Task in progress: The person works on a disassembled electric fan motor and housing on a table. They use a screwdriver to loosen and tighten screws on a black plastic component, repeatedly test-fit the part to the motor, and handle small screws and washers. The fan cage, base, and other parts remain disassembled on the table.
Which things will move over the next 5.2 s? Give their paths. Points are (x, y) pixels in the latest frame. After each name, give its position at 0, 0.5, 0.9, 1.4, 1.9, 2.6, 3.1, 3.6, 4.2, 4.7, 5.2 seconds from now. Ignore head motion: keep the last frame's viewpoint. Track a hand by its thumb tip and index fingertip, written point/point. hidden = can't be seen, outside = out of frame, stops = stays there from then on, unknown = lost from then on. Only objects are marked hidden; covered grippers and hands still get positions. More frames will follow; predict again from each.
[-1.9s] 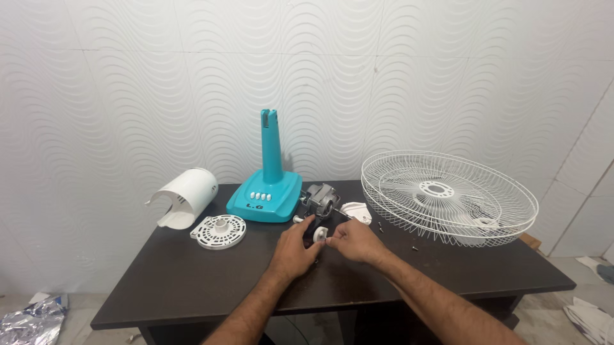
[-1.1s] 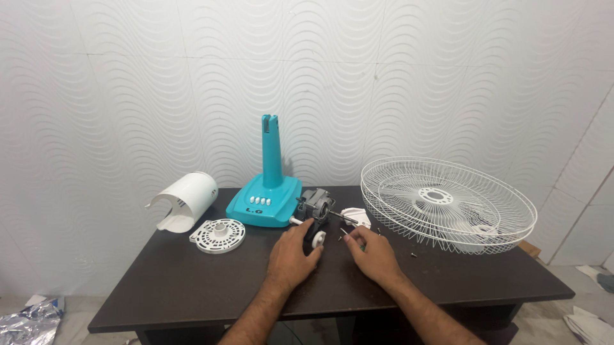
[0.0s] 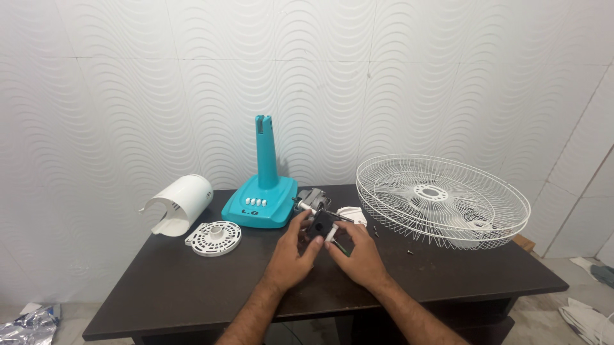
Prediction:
black plastic gearbox with white knob: (321, 225) (316, 233) (317, 233) (319, 235) (319, 237) (318, 235) (319, 236) (320, 236) (318, 235) (319, 236) (341, 219)
left hand: (320, 240)/(309, 209) (315, 236)/(312, 210) (315, 236)/(311, 213) (317, 238)/(315, 214) (317, 239)/(315, 215) (315, 238)/(315, 215) (317, 238)/(316, 216) (317, 240)/(317, 217) (315, 238)/(315, 215) (317, 241)/(316, 217) (305, 229)/(297, 202)
right hand: (328, 245)/(336, 222) (326, 246)/(328, 222) (327, 244)/(330, 222) (329, 243)/(335, 214) (330, 241)/(335, 215) (328, 242)/(331, 227) (329, 241)/(330, 227) (331, 238)/(334, 225) (325, 246)/(329, 225) (329, 240)/(329, 230) (355, 222)/(350, 219)

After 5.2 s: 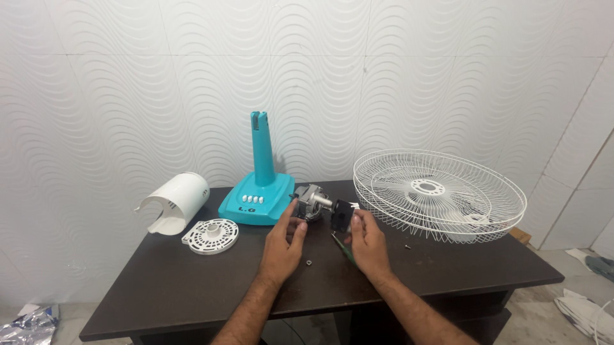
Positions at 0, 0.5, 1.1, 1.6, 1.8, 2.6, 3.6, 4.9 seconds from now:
black plastic gearbox with white knob: (340, 215) (327, 227) (327, 225) (333, 231) (331, 230) (327, 237) (318, 235) (314, 234)
left hand: (304, 225)/(295, 198) (302, 224)/(305, 226) (317, 237)/(309, 216) (321, 239)/(317, 237) (321, 237)/(316, 235) (320, 237)/(313, 241) (323, 243)/(317, 225) (318, 242)/(314, 223)
right hand: (354, 217)/(349, 215) (341, 225)/(336, 218) (347, 221)/(329, 222) (353, 220)/(329, 229) (348, 225)/(329, 229) (334, 239)/(328, 226) (334, 237)/(327, 222) (335, 244)/(334, 240)

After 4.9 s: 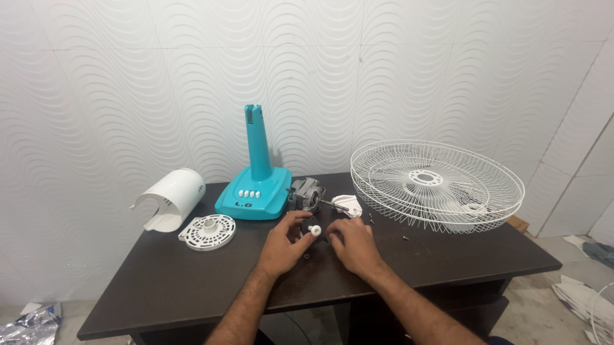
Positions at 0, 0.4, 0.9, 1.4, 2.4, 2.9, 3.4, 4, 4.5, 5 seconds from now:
black plastic gearbox with white knob: (309, 228) (302, 226) (288, 222) (285, 216) (272, 210) (268, 212) (285, 217) stops
small metal screw: hidden hidden (310, 240) (310, 240) (309, 227) (309, 220) (307, 214) (302, 224) (306, 223) hidden
left hand: (314, 236)/(309, 217) (310, 230)/(304, 216) (300, 223)/(293, 207) (288, 215)/(280, 201) (278, 211)/(269, 198) (272, 209)/(261, 195) (290, 216)/(280, 208) (298, 220)/(286, 209) stops
right hand: (331, 237)/(330, 233) (345, 222)/(340, 218) (420, 229)/(415, 227) (367, 228)/(364, 224) (318, 237)/(320, 233) (311, 226)/(313, 221) (312, 219)/(311, 214) (306, 227)/(306, 222) (307, 225)/(311, 220) (332, 224)/(341, 218)

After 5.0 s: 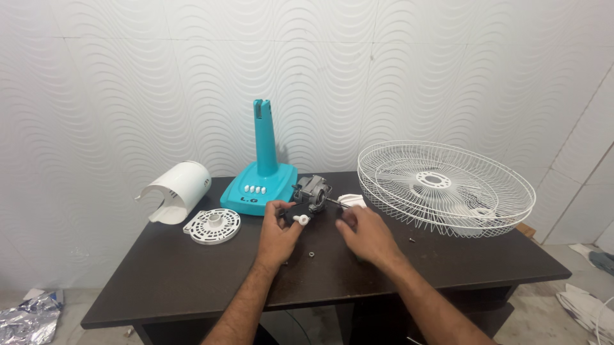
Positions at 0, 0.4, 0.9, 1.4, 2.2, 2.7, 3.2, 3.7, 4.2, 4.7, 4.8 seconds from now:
green-handled screwdriver: hidden (355, 227) (339, 226) (338, 228) (334, 223) stops
right hand: (338, 223)/(347, 217) (361, 237)/(370, 234) (342, 233)/(342, 223) (340, 235)/(341, 224) (335, 230)/(338, 220) stops

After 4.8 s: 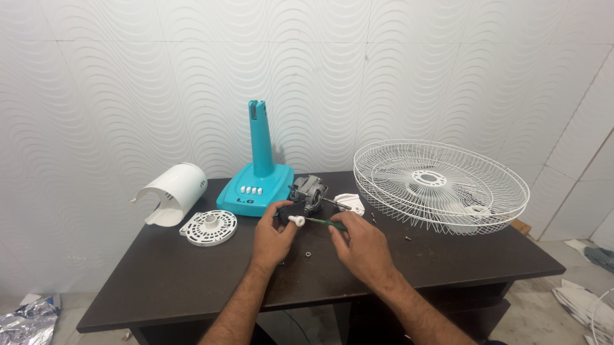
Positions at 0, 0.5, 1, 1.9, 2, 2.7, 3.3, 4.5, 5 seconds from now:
right hand: (331, 229)/(334, 222) (330, 231)/(333, 221) (331, 225)/(336, 218) (327, 229)/(332, 220) (328, 228)/(332, 220) (325, 228)/(331, 221) (325, 229)/(336, 229) (334, 232)/(340, 243) (333, 229)/(340, 240)

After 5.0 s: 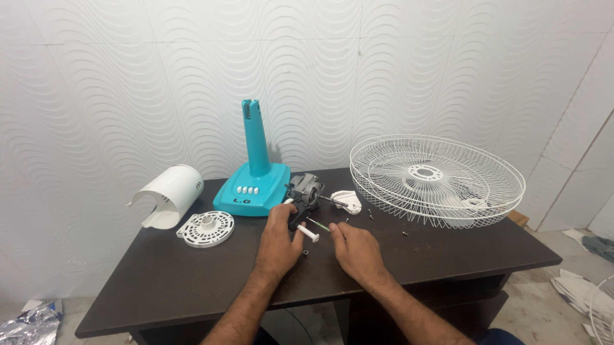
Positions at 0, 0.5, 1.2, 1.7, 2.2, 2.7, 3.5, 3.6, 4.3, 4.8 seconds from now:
black plastic gearbox with white knob: (296, 216) (295, 215) (297, 215) (297, 214) (298, 215) (296, 214) (298, 214) (299, 214) (296, 213) (249, 205)
green-handled screwdriver: (326, 228) (332, 230) (326, 228) (324, 228) (332, 233) (333, 231) (333, 232) (329, 229) (325, 232) (319, 243)
left hand: (303, 224)/(294, 209) (303, 224)/(292, 208) (304, 223)/(295, 208) (303, 224)/(292, 208) (304, 226)/(295, 210) (303, 223)/(293, 207) (304, 224)/(295, 208) (305, 225)/(295, 208) (303, 221)/(291, 207) (260, 206)/(247, 197)
right hand: (330, 225)/(337, 236) (330, 233)/(335, 228) (330, 225)/(331, 235) (329, 227)/(334, 236) (330, 235)/(337, 237) (331, 232)/(336, 235) (331, 233)/(334, 236) (331, 228)/(332, 237) (331, 227)/(333, 243) (313, 250)/(318, 237)

